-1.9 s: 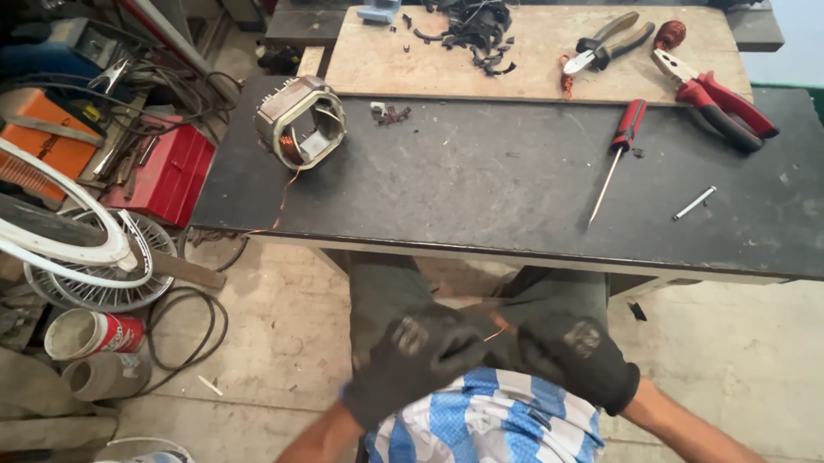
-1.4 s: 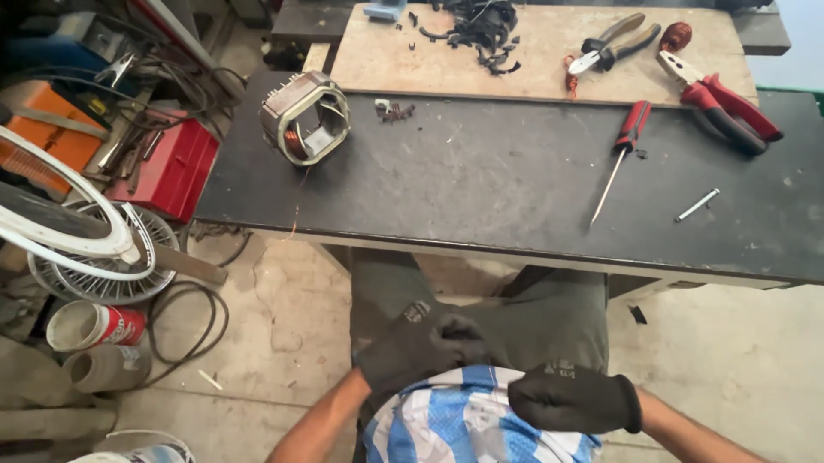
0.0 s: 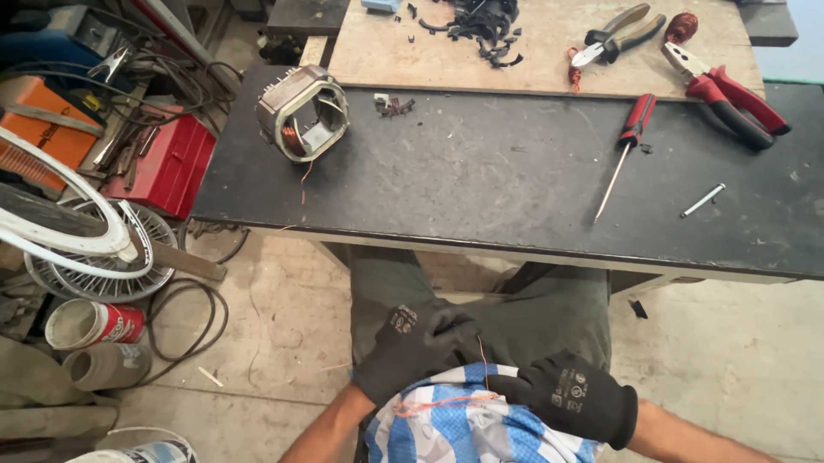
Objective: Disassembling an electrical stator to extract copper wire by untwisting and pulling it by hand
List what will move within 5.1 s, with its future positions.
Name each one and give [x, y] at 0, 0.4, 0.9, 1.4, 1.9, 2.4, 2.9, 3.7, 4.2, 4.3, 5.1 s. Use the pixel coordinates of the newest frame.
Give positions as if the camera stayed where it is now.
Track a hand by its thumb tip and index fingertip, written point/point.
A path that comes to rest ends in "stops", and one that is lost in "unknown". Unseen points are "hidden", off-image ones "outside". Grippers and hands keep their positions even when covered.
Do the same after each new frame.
twisted copper wire bundle: [451, 403] [474, 316] [497, 364] [486, 358] [493, 352] [491, 305] [488, 329] [482, 381] [496, 373] [502, 321] [492, 337]
left hand: [474, 331]/[471, 321] [496, 381]/[466, 402] [497, 351]/[466, 357] [479, 326]/[476, 325] [470, 343]/[462, 340] [463, 332]/[461, 327] [489, 355]/[493, 349] [491, 347]/[506, 354] [495, 342]/[482, 355] [497, 345]/[505, 362] [494, 350]/[508, 340]
right hand: [521, 392]/[491, 381] [533, 360]/[518, 338] [527, 377]/[516, 366] [534, 406]/[538, 420] [552, 367]/[552, 395] [541, 344]/[520, 315] [531, 345]/[524, 335] [522, 371]/[532, 396] [527, 378]/[540, 389] [545, 336]/[540, 320] [520, 352]/[518, 348]

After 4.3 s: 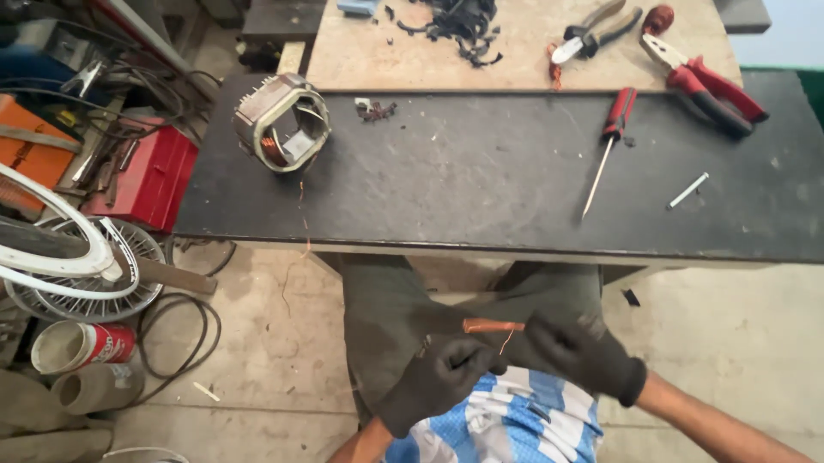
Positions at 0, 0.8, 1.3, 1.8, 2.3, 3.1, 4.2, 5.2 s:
twisted copper wire bundle: [496, 325] [487, 343] [497, 347] [491, 332] [488, 336] [500, 344] [486, 330] [478, 353]
left hand: [491, 351]/[500, 368] [488, 357]/[503, 346] [483, 344]/[470, 351] [490, 360]/[494, 380] [490, 362]/[483, 382] [459, 360]/[486, 334] [477, 328]/[468, 332] [480, 360]/[492, 351]
right hand: [539, 338]/[534, 322] [515, 356]/[514, 352] [512, 351]/[525, 361] [520, 335]/[545, 355] [519, 340]/[535, 355] [528, 350]/[530, 354] [499, 351]/[488, 325] [494, 360]/[486, 379]

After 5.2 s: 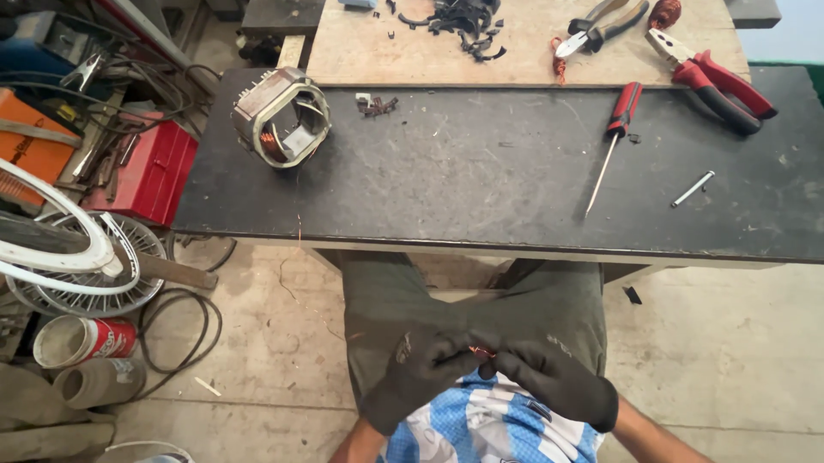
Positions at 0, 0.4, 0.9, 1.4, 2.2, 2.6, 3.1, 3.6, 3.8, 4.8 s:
twisted copper wire bundle: [480, 351] [493, 343] hidden hidden [485, 299] [464, 305] [458, 308] [478, 402] [472, 326] [484, 324]
left hand: [482, 358]/[494, 349] [491, 347]/[475, 351] [497, 346]/[494, 335] [517, 366]/[510, 359] [494, 362]/[490, 361] [488, 349]/[487, 352] [486, 357]/[485, 341] [479, 345]/[482, 335] [500, 368]/[504, 356] [483, 360]/[488, 356]
right hand: [497, 358]/[488, 378] [506, 353]/[510, 355] [512, 347]/[517, 359] [536, 390]/[548, 409] [518, 354]/[524, 307] [496, 356]/[479, 348] [501, 340]/[504, 358] [536, 367]/[525, 375] [541, 330]/[528, 324] [550, 320]/[531, 314]

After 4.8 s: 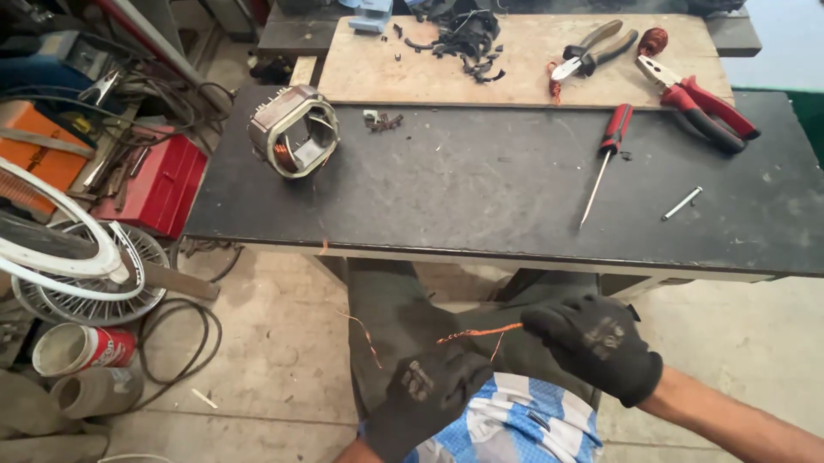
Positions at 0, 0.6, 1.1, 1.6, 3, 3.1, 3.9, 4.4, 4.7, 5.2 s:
twisted copper wire bundle: [483, 332] [477, 369] [465, 324] [477, 319] [482, 339] [481, 342] [466, 379] [473, 363] [469, 338] [472, 328]
left hand: [482, 367]/[487, 363] [453, 349]/[463, 334] [477, 373]/[483, 362] [478, 369]/[482, 375] [475, 344]/[474, 338] [478, 345]/[476, 339] [449, 350]/[455, 344] [445, 343]/[451, 333] [465, 365]/[486, 356] [463, 361]/[476, 362]
right hand: [547, 328]/[529, 322] [505, 379]/[489, 367] [514, 332]/[498, 325] [521, 324]/[505, 315] [494, 350]/[483, 321] [489, 352]/[479, 322] [491, 377]/[465, 363] [509, 350]/[496, 331] [505, 342]/[494, 331] [517, 341]/[490, 318]

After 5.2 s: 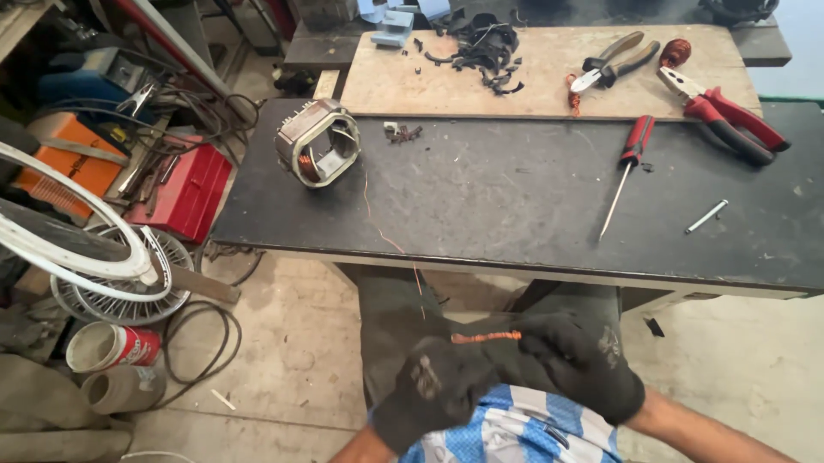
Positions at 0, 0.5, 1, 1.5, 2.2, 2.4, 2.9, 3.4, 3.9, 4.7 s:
twisted copper wire bundle: [489, 337] [495, 329] [553, 375] [609, 374] [621, 387] [626, 393] [645, 416] [621, 363] [575, 368] [507, 377]
left hand: [480, 369]/[493, 371] [450, 361]/[503, 346] [470, 346]/[483, 325] [368, 116]/[344, 93] [347, 97]/[338, 103] [348, 98]/[339, 102] [597, 408]/[606, 349] [569, 364]/[559, 356] [524, 362]/[538, 364] [518, 361]/[513, 360]
right hand: [534, 351]/[507, 327] [536, 337]/[518, 320] [554, 376]/[527, 347] [598, 353]/[591, 349] [559, 312]/[537, 302] [559, 314]/[534, 304] [667, 380]/[591, 365] [619, 379]/[592, 388] [559, 404]/[549, 388] [545, 399]/[536, 380]

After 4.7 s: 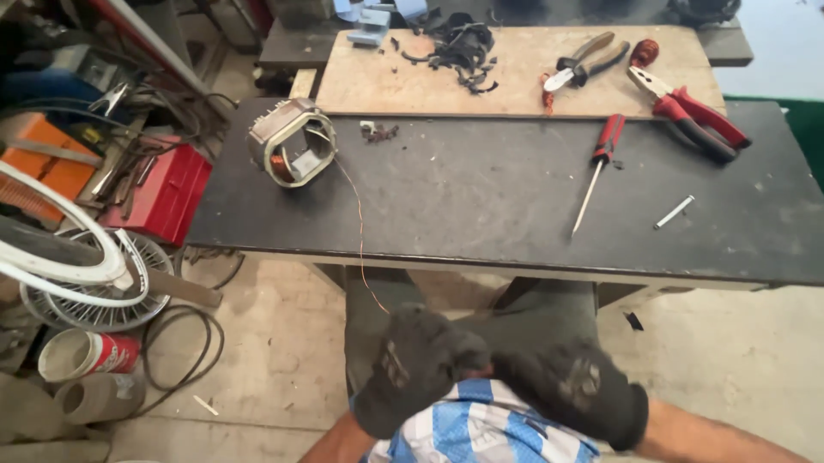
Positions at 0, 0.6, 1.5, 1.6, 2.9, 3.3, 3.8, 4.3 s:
twisted copper wire bundle: [474, 372] [480, 344] [471, 319] [458, 328] [420, 353] [404, 350] [396, 382] [412, 341]
left hand: [484, 356]/[481, 356] [455, 343]/[477, 332] [490, 341]/[490, 341] [459, 354]/[466, 344] [429, 322]/[429, 316] [393, 316]/[410, 323] [404, 386]/[406, 364] [364, 407]/[359, 390]
right hand: [509, 392]/[502, 374] [510, 358]/[504, 337] [497, 330]/[492, 312] [492, 329]/[488, 312] [454, 318]/[453, 304] [439, 344]/[435, 340] [432, 370]/[409, 354] [454, 353]/[461, 310]

